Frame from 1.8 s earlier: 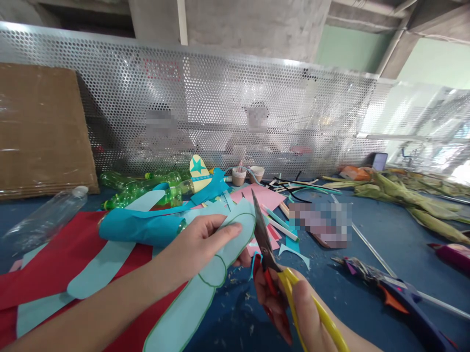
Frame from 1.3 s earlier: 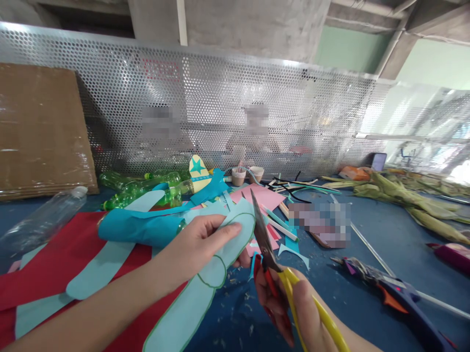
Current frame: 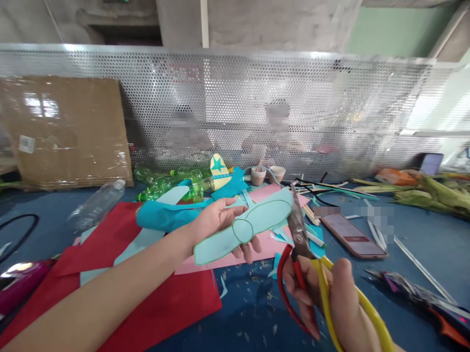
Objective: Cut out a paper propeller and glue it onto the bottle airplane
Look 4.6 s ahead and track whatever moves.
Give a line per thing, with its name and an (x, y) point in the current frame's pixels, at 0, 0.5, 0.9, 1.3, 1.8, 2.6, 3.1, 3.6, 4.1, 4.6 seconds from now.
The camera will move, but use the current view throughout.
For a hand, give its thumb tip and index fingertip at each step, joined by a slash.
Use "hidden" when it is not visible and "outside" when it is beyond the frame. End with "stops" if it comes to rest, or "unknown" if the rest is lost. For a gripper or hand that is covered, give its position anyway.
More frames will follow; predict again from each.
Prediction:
light blue paper propeller: (242, 230) (259, 209) (246, 221) (229, 209) (229, 211) (229, 216) (229, 217) (230, 220) stops
scissors with red and yellow handles: (308, 263) (306, 261) (299, 267) (296, 267) (296, 272) hidden hidden (302, 267) stops
left hand: (240, 199)/(264, 226) (253, 233)/(255, 209) (271, 227)/(268, 226) (253, 212)/(248, 214) (267, 218)/(259, 217) (262, 215)/(264, 218) (265, 217)/(264, 218) (268, 220)/(263, 223) (266, 220)/(265, 227) (265, 219)/(265, 227)
right hand: (342, 260)/(286, 291) (325, 252)/(288, 285) (321, 262)/(283, 295) (307, 259)/(285, 299) (319, 266)/(277, 299) unknown

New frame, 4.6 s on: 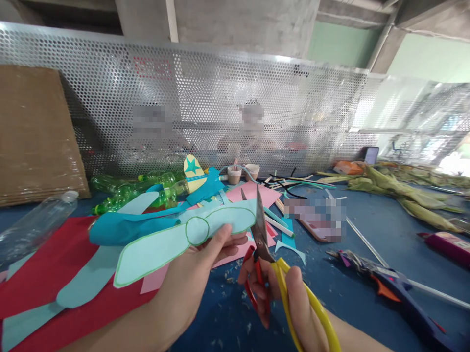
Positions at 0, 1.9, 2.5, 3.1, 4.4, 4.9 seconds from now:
light blue paper propeller: (197, 231) (196, 234) (190, 220) (189, 217) (179, 227) (177, 225)
scissors with red and yellow handles: (270, 265) hidden (269, 269) (268, 268) (262, 275) (262, 276)
left hand: (232, 222)/(235, 230) (230, 223)/(234, 229) (228, 219)/(228, 224) (227, 219)/(225, 224) (233, 225)/(233, 227) (234, 228)/(231, 236)

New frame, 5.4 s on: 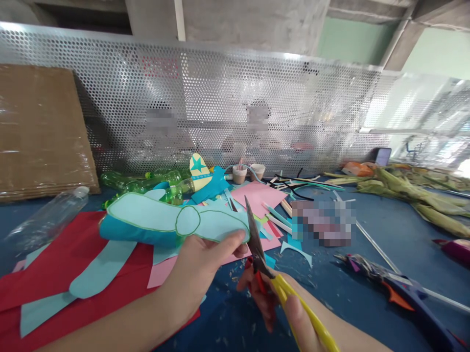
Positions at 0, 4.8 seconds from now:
light blue paper propeller: (187, 221) (197, 212)
left hand: (245, 230)/(242, 250) (246, 233)/(234, 256)

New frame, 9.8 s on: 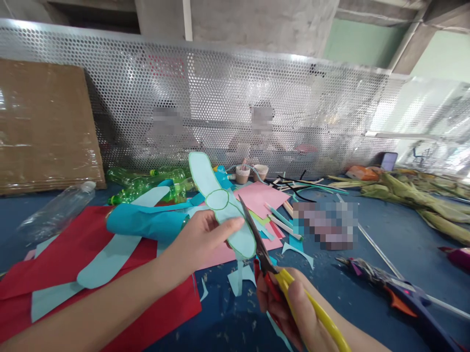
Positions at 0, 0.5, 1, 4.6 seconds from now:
light blue paper propeller: (217, 199) (207, 212) (198, 196) (211, 196)
scissors with red and yellow handles: hidden (267, 280) hidden (251, 258)
left hand: (246, 220)/(246, 236) (238, 233)/(234, 260) (224, 218)/(222, 236) (232, 220)/(229, 234)

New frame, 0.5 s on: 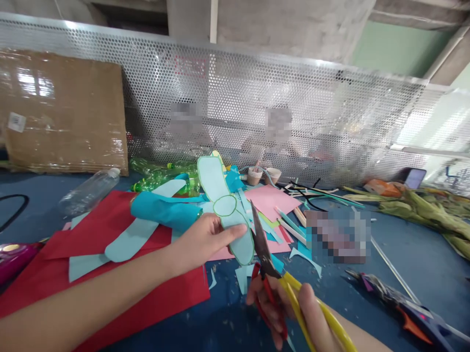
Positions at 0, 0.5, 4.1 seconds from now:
light blue paper propeller: (225, 205) (218, 190) (230, 191)
scissors with red and yellow handles: (275, 277) hidden (263, 254)
left hand: (253, 228)/(248, 252) (241, 212)/(237, 229) (248, 215)/(243, 228)

